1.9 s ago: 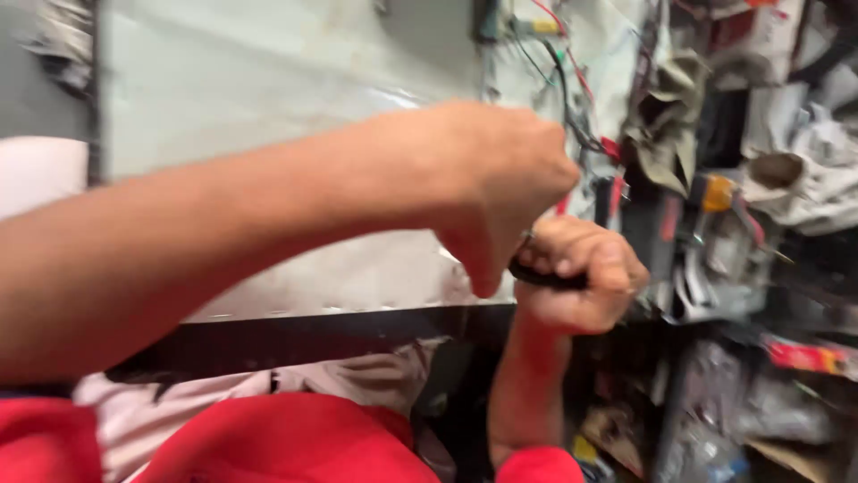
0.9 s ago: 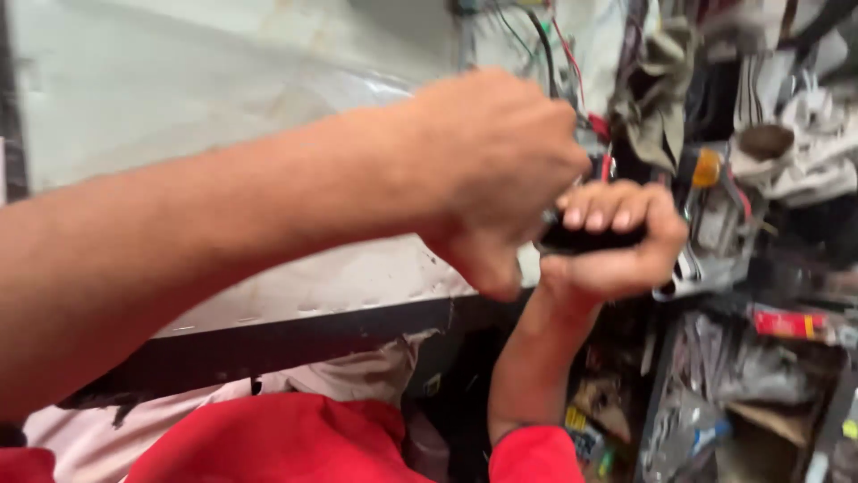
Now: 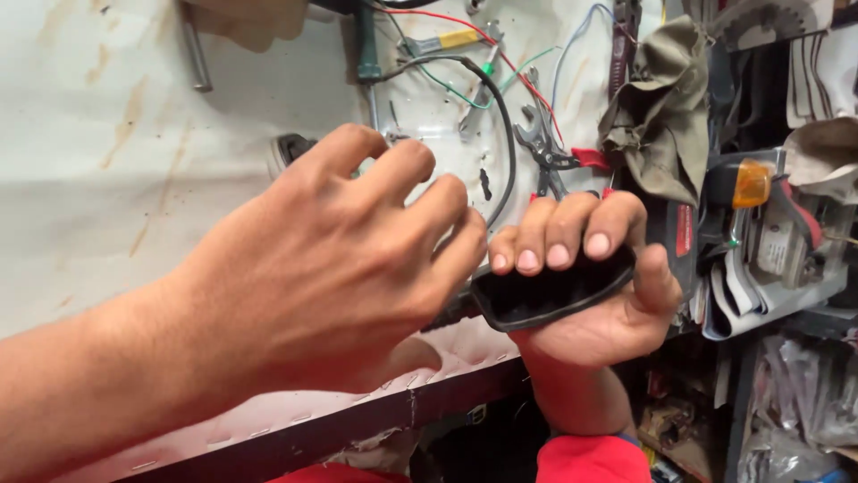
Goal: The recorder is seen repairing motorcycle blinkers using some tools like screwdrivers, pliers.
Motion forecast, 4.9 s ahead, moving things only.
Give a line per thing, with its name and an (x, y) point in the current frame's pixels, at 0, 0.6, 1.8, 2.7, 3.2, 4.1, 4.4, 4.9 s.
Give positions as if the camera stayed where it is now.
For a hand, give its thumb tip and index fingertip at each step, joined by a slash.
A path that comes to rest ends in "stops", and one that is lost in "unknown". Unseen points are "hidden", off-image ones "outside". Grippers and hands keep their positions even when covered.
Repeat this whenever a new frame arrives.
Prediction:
black plastic blinker housing: (552, 293) (557, 259) (527, 342) (489, 393) (462, 381) (526, 385) (504, 358) (534, 379)
black rubber blinker stalk: hidden (467, 269) (501, 349) (532, 474) (500, 470) (540, 391) (521, 380) (514, 362)
left hand: (426, 347)/(409, 230) (413, 297)/(405, 273) (470, 415)/(550, 313) (573, 358)/(445, 397) (578, 315)/(449, 413) (564, 323)/(486, 352) (547, 309)/(479, 342) (552, 278)/(474, 333)
right hand: (672, 259)/(595, 268) (660, 228)/(630, 228) (550, 367)/(467, 307) (515, 426)/(422, 395) (417, 405)/(450, 324) (502, 354)/(565, 339) (466, 366)/(510, 317) (473, 384)/(550, 325)

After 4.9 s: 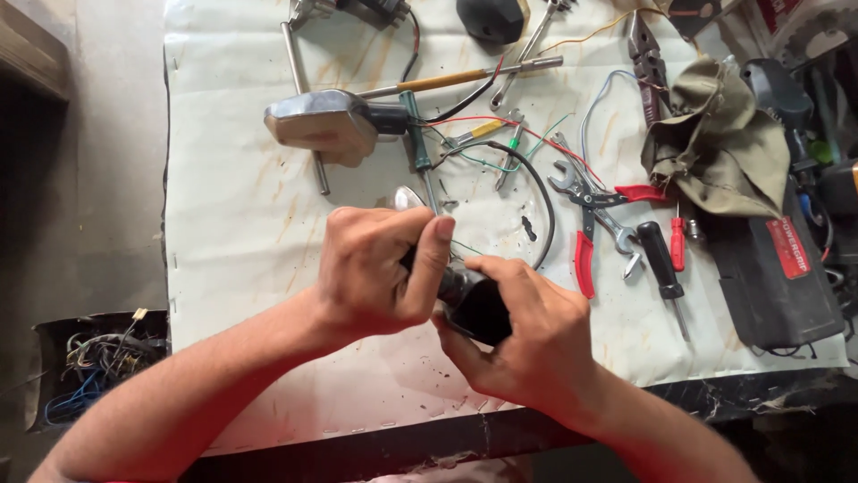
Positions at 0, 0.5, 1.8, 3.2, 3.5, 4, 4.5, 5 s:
black plastic blinker housing: (479, 309) (474, 318) (476, 330) (451, 378) (435, 360) (461, 334) (480, 271) (482, 277)
black rubber blinker stalk: (440, 278) hidden (442, 322) (392, 259) (383, 251) (393, 239) (399, 263) (427, 268)
left hand: (446, 219)/(414, 261) (472, 256)/(431, 273) (461, 275)/(415, 307) (393, 222)/(376, 259) (385, 233)/(358, 260) (385, 266)/(374, 223) (406, 287)/(405, 256) (419, 296)/(410, 269)
right hand: (440, 316)/(475, 263) (466, 290)/(484, 286) (461, 347)/(448, 297) (399, 375)/(432, 326) (395, 378)/(430, 321) (416, 352)/(466, 312) (440, 286)/(473, 238) (441, 285)/(471, 238)

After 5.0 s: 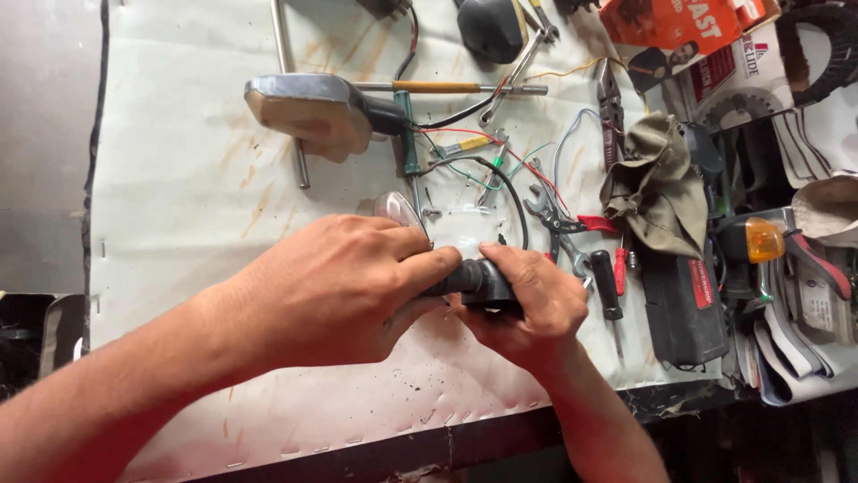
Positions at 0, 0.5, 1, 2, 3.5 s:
black plastic blinker housing: (496, 286) (486, 291) (512, 302) (486, 293) hidden
black rubber blinker stalk: (453, 278) (454, 280) (463, 297) (447, 274) (451, 183)
left hand: (442, 308)/(434, 277) (392, 291)/(431, 264) (437, 318)/(486, 277) (395, 283)/(437, 263) (437, 204)/(445, 151)
right hand: (446, 290)/(490, 245) (449, 293)/(484, 249) (466, 304)/(499, 262) (464, 297)/(485, 257) (459, 375)/(461, 369)

